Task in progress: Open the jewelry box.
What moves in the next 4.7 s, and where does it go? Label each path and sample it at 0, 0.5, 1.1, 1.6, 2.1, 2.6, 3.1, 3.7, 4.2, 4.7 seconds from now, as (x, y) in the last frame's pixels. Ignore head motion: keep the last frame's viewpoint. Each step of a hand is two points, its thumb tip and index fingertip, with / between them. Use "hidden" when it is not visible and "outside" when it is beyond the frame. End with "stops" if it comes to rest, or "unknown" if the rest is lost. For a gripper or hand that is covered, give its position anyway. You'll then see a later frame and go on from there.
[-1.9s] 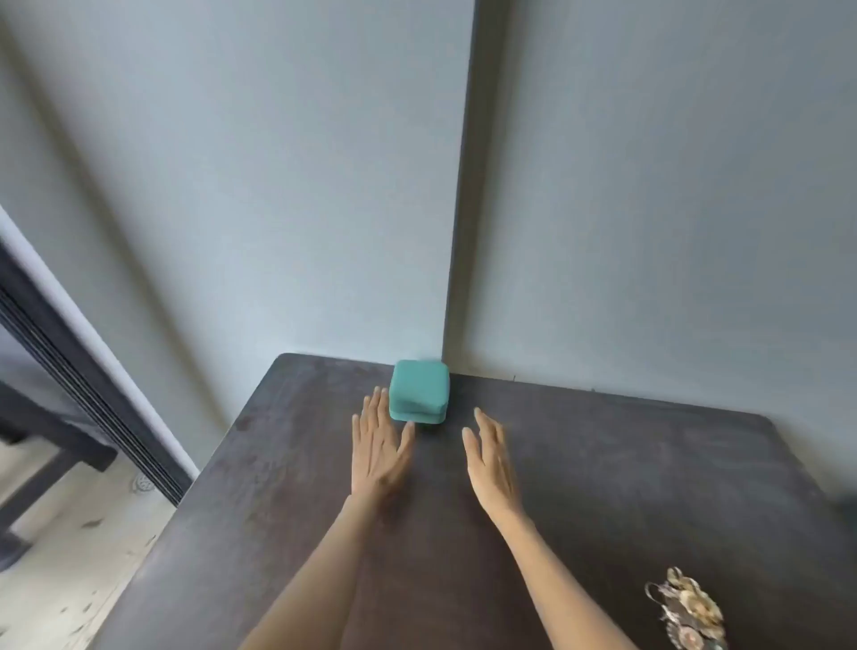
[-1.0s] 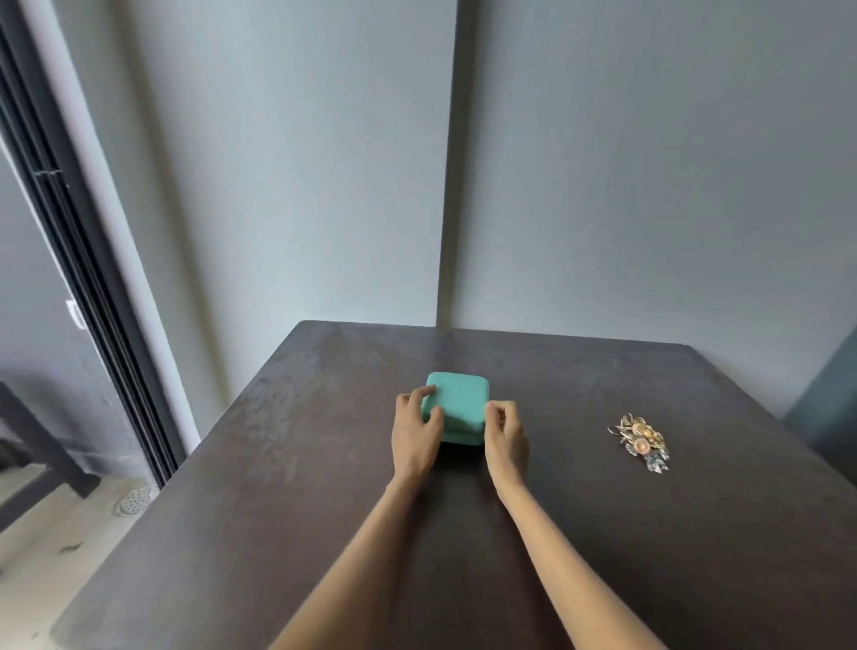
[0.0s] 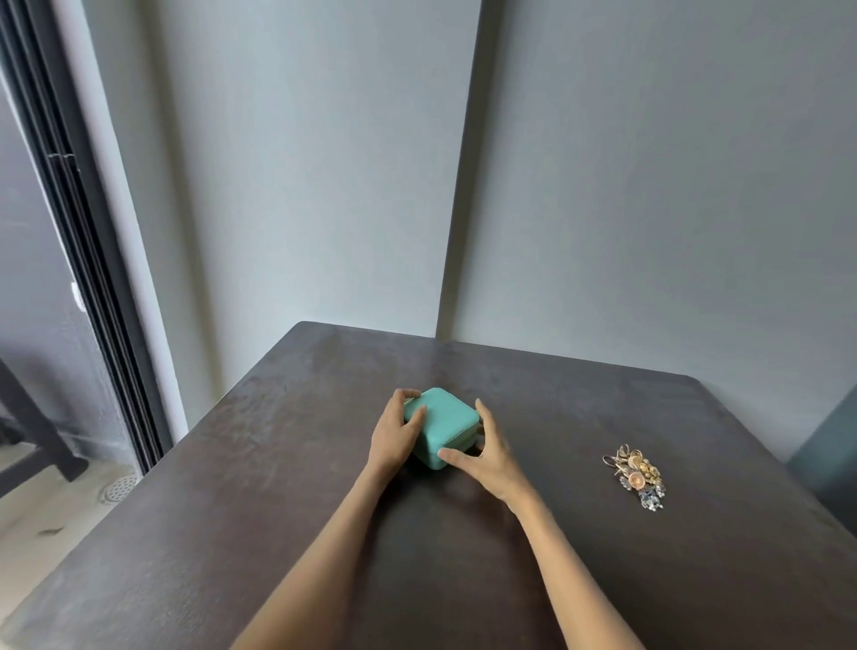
teal jewelry box: (443, 426) (439, 434) (438, 439) (441, 432) (459, 419) (459, 421) (451, 417) (449, 419) (439, 418) (436, 416)
left hand: (420, 409)/(425, 400) (414, 417)/(428, 409) (423, 432)/(438, 425) (425, 427)/(438, 415) (462, 403)/(446, 409) (445, 415)/(440, 395) (461, 472)/(446, 446) (413, 424)/(409, 432) (404, 391)/(406, 391) (416, 394)/(402, 376)
right hand: (436, 453)/(472, 405) (475, 441)/(462, 420) (475, 439)/(463, 434) (476, 435)/(465, 428) (477, 447)/(477, 450) (480, 445)/(480, 446) (473, 420)/(485, 404) (474, 420)/(482, 397) (466, 415)/(463, 392) (471, 403)/(464, 412)

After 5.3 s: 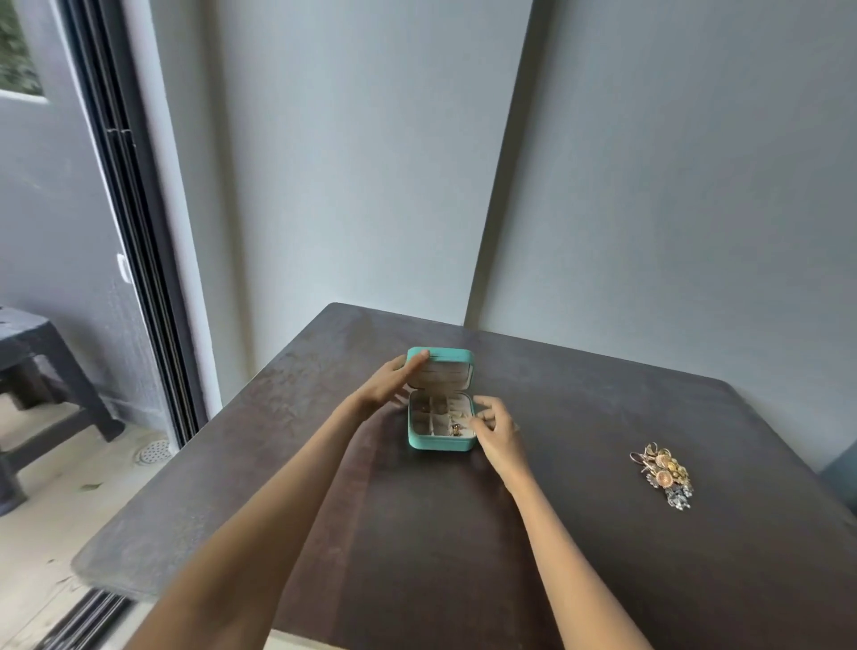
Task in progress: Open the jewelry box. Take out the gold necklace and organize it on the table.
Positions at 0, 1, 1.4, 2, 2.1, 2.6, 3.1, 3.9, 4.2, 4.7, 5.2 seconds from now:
teal jewelry box: (441, 405) (412, 408) stops
gold chain necklace: hidden hidden hidden (405, 409) (405, 403) (425, 386) (493, 378) (538, 412) (577, 420) (579, 486) (557, 473)
left hand: (428, 348)/(430, 364) (386, 389)/(392, 383) (397, 411)/(401, 408) (403, 390)/(404, 391) (405, 376)/(408, 377) (424, 320)/(422, 323) (494, 328)/(499, 325) (542, 353)/(547, 332) (581, 356)/(578, 367) (596, 406)/(594, 421) (550, 411)/(543, 417)
right hand: (468, 420)/(471, 405) (443, 419)/(444, 409) (452, 413)/(442, 403) (409, 402)/(410, 406) (413, 388)/(412, 394) (454, 336)/(450, 339) (537, 295)/(533, 305) (569, 344)/(560, 348) (610, 361)/(606, 374) (615, 397)/(611, 413) (570, 414)/(562, 423)

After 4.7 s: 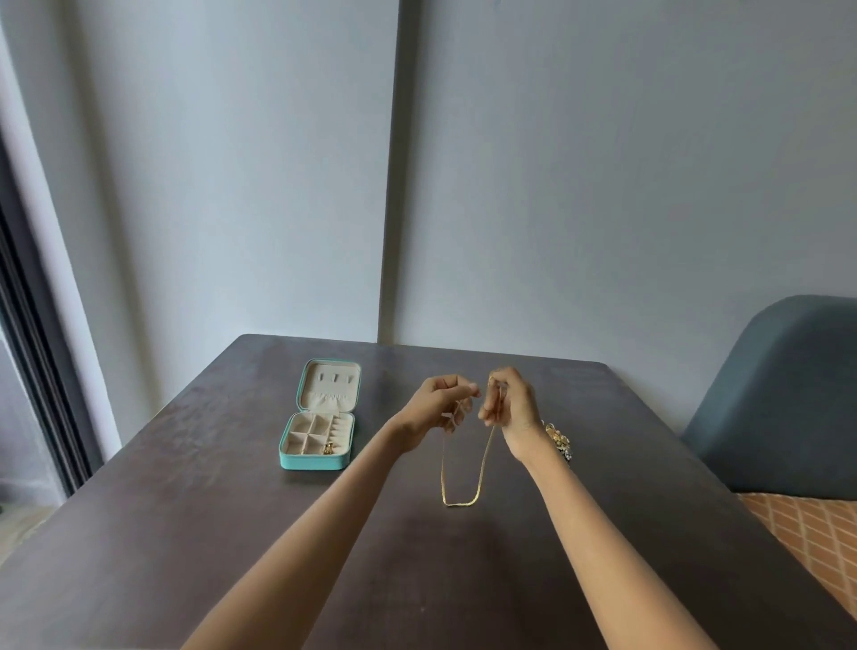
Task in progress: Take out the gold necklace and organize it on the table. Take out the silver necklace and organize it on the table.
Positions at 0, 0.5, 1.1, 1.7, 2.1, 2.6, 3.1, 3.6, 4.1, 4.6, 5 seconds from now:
gold chain necklace: (465, 458) (463, 456) (463, 452) (469, 442) (477, 447) stops
thin silver necklace with dark pendant: hidden hidden hidden hidden hidden hidden hidden hidden (327, 444) (342, 407) (363, 398)
left hand: (475, 389)/(474, 402) (454, 405)/(449, 412) (454, 413)/(461, 413) (451, 396)/(459, 398) (457, 398)/(465, 401) (460, 399)/(466, 401) (458, 400)/(465, 397) (345, 409)/(348, 409) (316, 439)/(332, 440) (339, 402)/(340, 404) (381, 369)/(382, 369)
right hand: (489, 380)/(486, 392) (470, 405)/(464, 414) (495, 446)/(469, 441) (497, 472)/(465, 472) (508, 479)/(477, 482) (506, 479)/(477, 482) (495, 459)/(476, 455) (361, 418)/(353, 419) (329, 450)/(332, 442) (356, 381)/(354, 391) (393, 330)/(389, 336)

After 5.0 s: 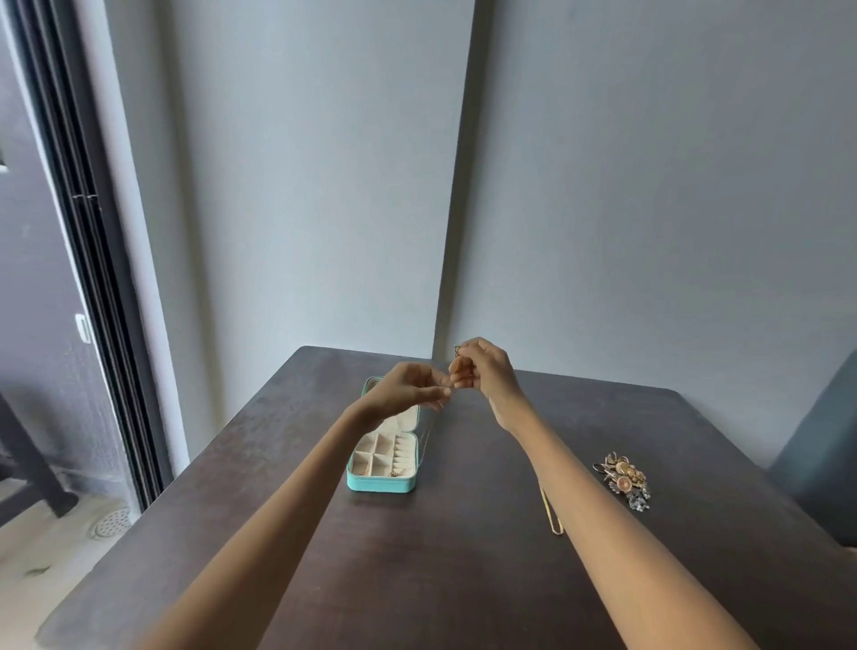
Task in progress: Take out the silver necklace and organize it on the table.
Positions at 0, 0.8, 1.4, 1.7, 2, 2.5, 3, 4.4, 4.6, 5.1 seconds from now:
thin silver necklace with dark pendant: (431, 422) (473, 424) (507, 370) (510, 383) (505, 443) (499, 492) (510, 380) (486, 466) (492, 469) (493, 469)
left hand: (449, 393)/(451, 393) (500, 367)/(497, 364) (491, 438)/(489, 437) (486, 442)/(480, 450) (466, 413)/(464, 425) (503, 392)/(515, 421) (507, 418)/(512, 439) (481, 432)/(484, 430) stops
right hand: (463, 352)/(458, 359) (511, 349)/(505, 336) (542, 312)/(537, 299) (538, 341)/(532, 333) (518, 417)/(513, 419) (516, 417)/(508, 414) (533, 333)/(523, 327) (515, 506)/(495, 509) (531, 504)/(506, 498) (527, 502)/(499, 503)

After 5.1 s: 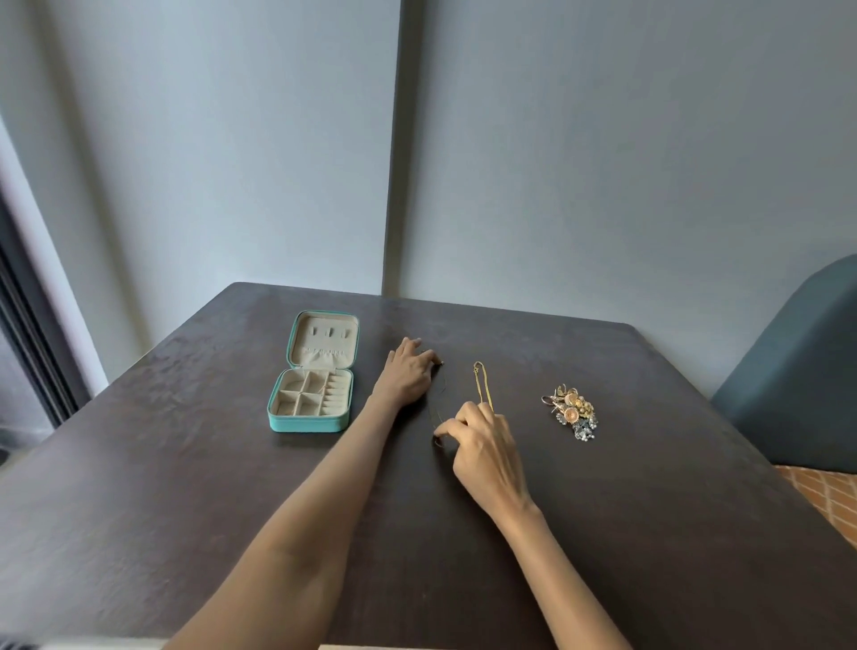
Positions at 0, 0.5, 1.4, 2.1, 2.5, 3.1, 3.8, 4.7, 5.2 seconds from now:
right hand: (466, 435)/(439, 437) (471, 438)/(439, 442) (469, 444)/(446, 464) (471, 445)/(444, 464) (476, 444)/(448, 452) (473, 445)/(446, 456) (472, 444)/(449, 451) (477, 444)/(446, 456) (470, 444)/(441, 460)

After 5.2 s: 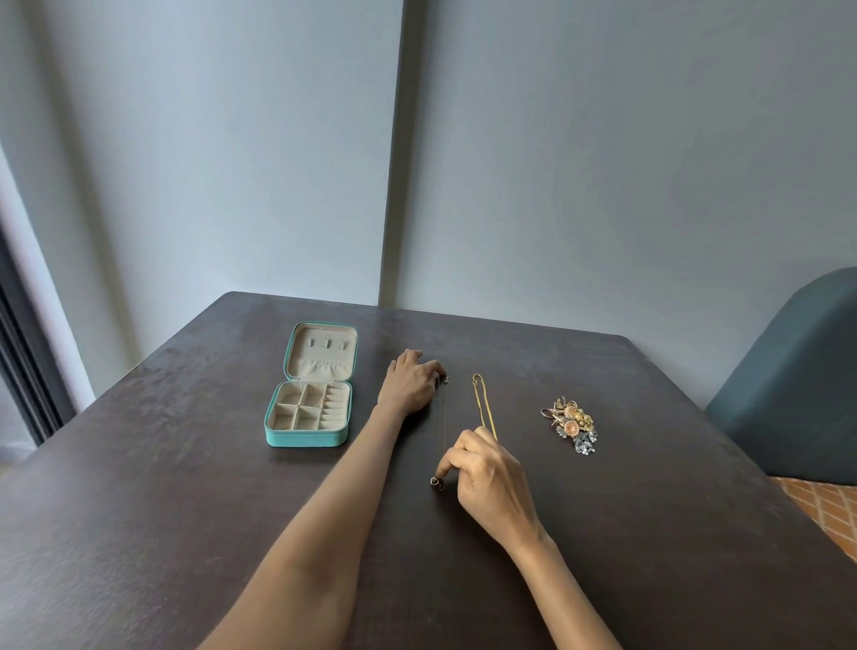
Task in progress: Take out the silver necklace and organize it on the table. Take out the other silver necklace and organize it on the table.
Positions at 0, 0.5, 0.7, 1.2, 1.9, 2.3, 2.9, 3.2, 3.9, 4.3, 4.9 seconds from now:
thin silver chain necklace: hidden hidden hidden hidden hidden hidden (314, 396) (314, 379) (379, 326) (418, 326) (432, 405)
left hand: (433, 370)/(442, 373) (433, 370)/(440, 372) (434, 371)/(440, 372) (434, 371)/(441, 371) (389, 362)/(409, 350) (302, 389)/(303, 392) (315, 393)/(302, 397) (317, 362)/(310, 371) (355, 303)/(341, 352) (377, 322)/(373, 368) (387, 367)/(406, 370)
right hand: (472, 459)/(443, 475) (467, 460)/(445, 487) (468, 460)/(449, 490) (473, 460)/(452, 487) (431, 425)/(398, 430) (340, 391)/(332, 388) (325, 393)/(319, 389) (318, 386)/(311, 373) (427, 283)/(422, 291) (468, 269)/(464, 285) (432, 291)/(419, 299)

